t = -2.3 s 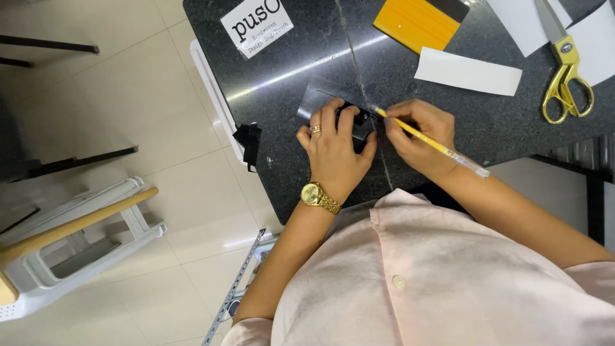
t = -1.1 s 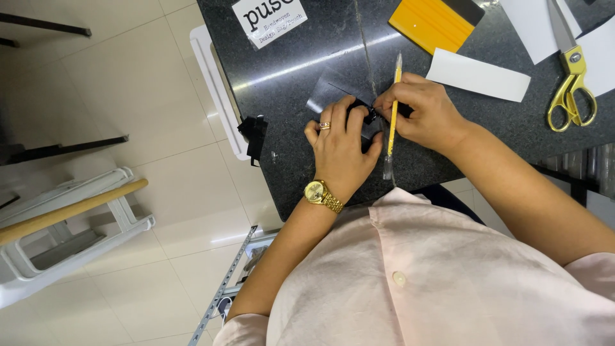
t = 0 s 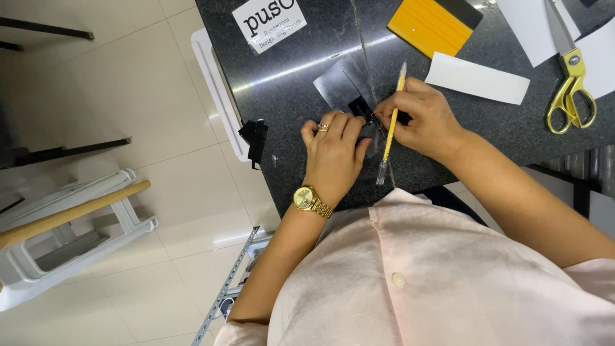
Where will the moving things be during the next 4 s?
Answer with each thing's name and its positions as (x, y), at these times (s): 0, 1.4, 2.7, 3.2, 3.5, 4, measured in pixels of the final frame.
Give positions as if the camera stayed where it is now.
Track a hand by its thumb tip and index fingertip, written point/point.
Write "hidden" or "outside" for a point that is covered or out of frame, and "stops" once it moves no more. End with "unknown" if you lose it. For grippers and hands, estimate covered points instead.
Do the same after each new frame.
left hand: (368, 140)/(364, 123) (358, 144)/(372, 125) (364, 130)/(366, 119) (372, 118)/(370, 113) (364, 118)/(362, 119) (363, 121)/(360, 124)

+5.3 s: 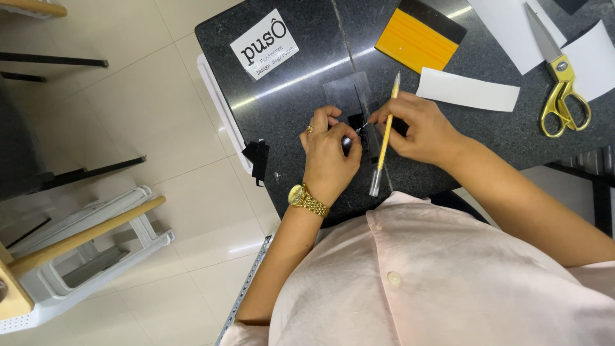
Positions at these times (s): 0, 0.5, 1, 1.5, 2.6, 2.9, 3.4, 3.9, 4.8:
left hand: (355, 142)/(352, 143) (356, 144)/(353, 146) (358, 146)/(354, 147) (359, 133)/(354, 133) (361, 136)/(354, 138) (358, 135)/(352, 139) (356, 135)/(349, 140) (355, 138)/(349, 141) (370, 133)/(352, 143)

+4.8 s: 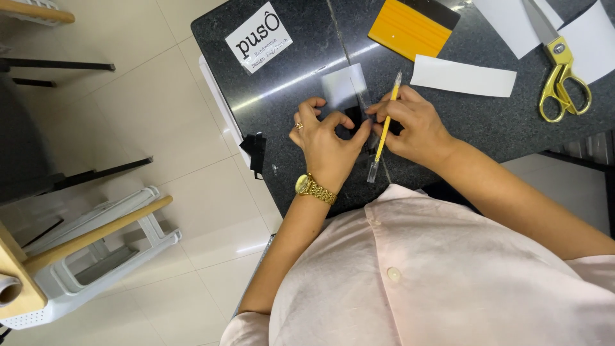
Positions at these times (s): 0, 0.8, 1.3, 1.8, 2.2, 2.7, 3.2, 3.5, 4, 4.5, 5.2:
yellow craft knife with clear cap: (385, 127) (381, 134) (405, 122) (440, 121) (433, 122) (431, 122) (429, 123) (429, 122) (428, 122) (433, 119) (427, 123)
clear film strip with black vinyl decal: (352, 111) (353, 112) (352, 115) (354, 116) (359, 119) (359, 121) stops
left hand: (365, 123)/(347, 133) (359, 131)/(351, 135) (356, 131)/(352, 134) (359, 131)/(356, 135) (359, 135)/(356, 139) (357, 136)/(355, 139) stops
right hand: (372, 122)/(380, 122) (373, 126)/(379, 132) (386, 110)/(395, 108) (389, 127)/(390, 125) (385, 128)/(383, 123) (384, 130)/(383, 129) (383, 132)/(383, 130) (383, 135)/(383, 132) (382, 135)/(383, 132) (386, 130)/(386, 128) (382, 137)/(382, 136)

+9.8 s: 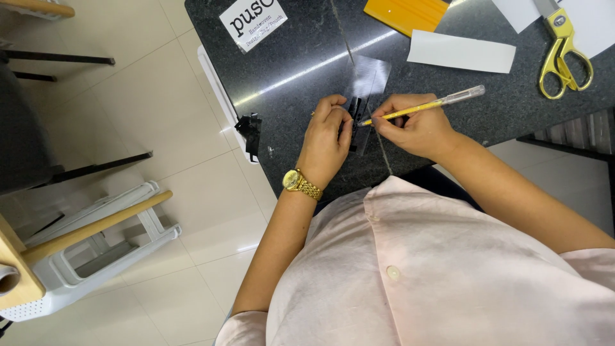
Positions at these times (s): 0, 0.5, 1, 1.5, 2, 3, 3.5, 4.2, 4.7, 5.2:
yellow craft knife with clear cap: (422, 107) (421, 109) (430, 105) (409, 113) (437, 74) (439, 59) (445, 56) (450, 49) (453, 48) (463, 48)
clear film strip with black vinyl decal: (360, 106) (361, 106) (358, 105) (360, 99) (364, 79) (360, 72) (361, 76) (369, 55) stops
left hand: (349, 121)/(347, 123) (348, 120)/(346, 122) (346, 120)/(343, 123) (357, 114)/(356, 116) (352, 87)/(349, 92) (342, 80)/(344, 83) (341, 84)/(342, 87) (354, 72)/(348, 75) (381, 74)/(354, 64) (362, 70)/(354, 70)
right hand: (376, 121)/(377, 119) (376, 123)/(375, 120) (378, 112)/(373, 111) (368, 102)/(382, 88) (375, 75)/(389, 58) (374, 65)/(385, 46) (375, 67)/(387, 48) (382, 65)/(394, 50) (385, 58)/(399, 43) (386, 59)/(402, 42)

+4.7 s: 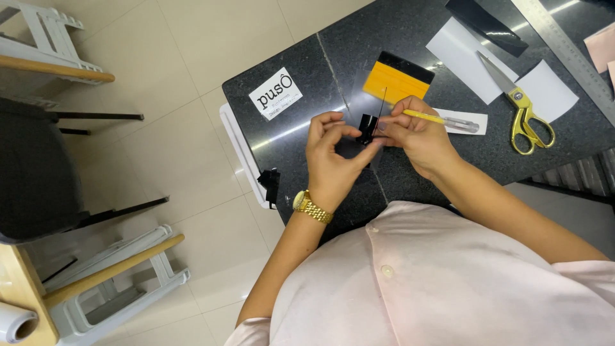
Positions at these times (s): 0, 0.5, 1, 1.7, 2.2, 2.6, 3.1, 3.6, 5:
yellow craft knife with clear cap: (434, 118) (441, 119) (425, 115) (427, 136) (420, 155) (402, 155) (399, 155) (401, 157) (414, 117)
clear film strip with black vinyl decal: (370, 126) (371, 126) (356, 126) (359, 134) (357, 141) (357, 143) (356, 144) (356, 143) (351, 141)
left hand: (378, 141)/(356, 134) (363, 137)/(356, 137) (345, 137)/(343, 134) (346, 142)/(346, 138) (339, 144)/(339, 145) (339, 145)/(340, 147) (338, 146)/(338, 147) (341, 147)/(339, 148) (344, 157)/(342, 154)
right hand: (381, 125)/(391, 114) (381, 127)/(393, 114) (370, 125)/(381, 111) (381, 134)/(396, 116) (386, 138)/(382, 125) (359, 147)/(365, 148) (359, 147)/(362, 150) (359, 150)/(365, 154) (382, 124)/(378, 117)

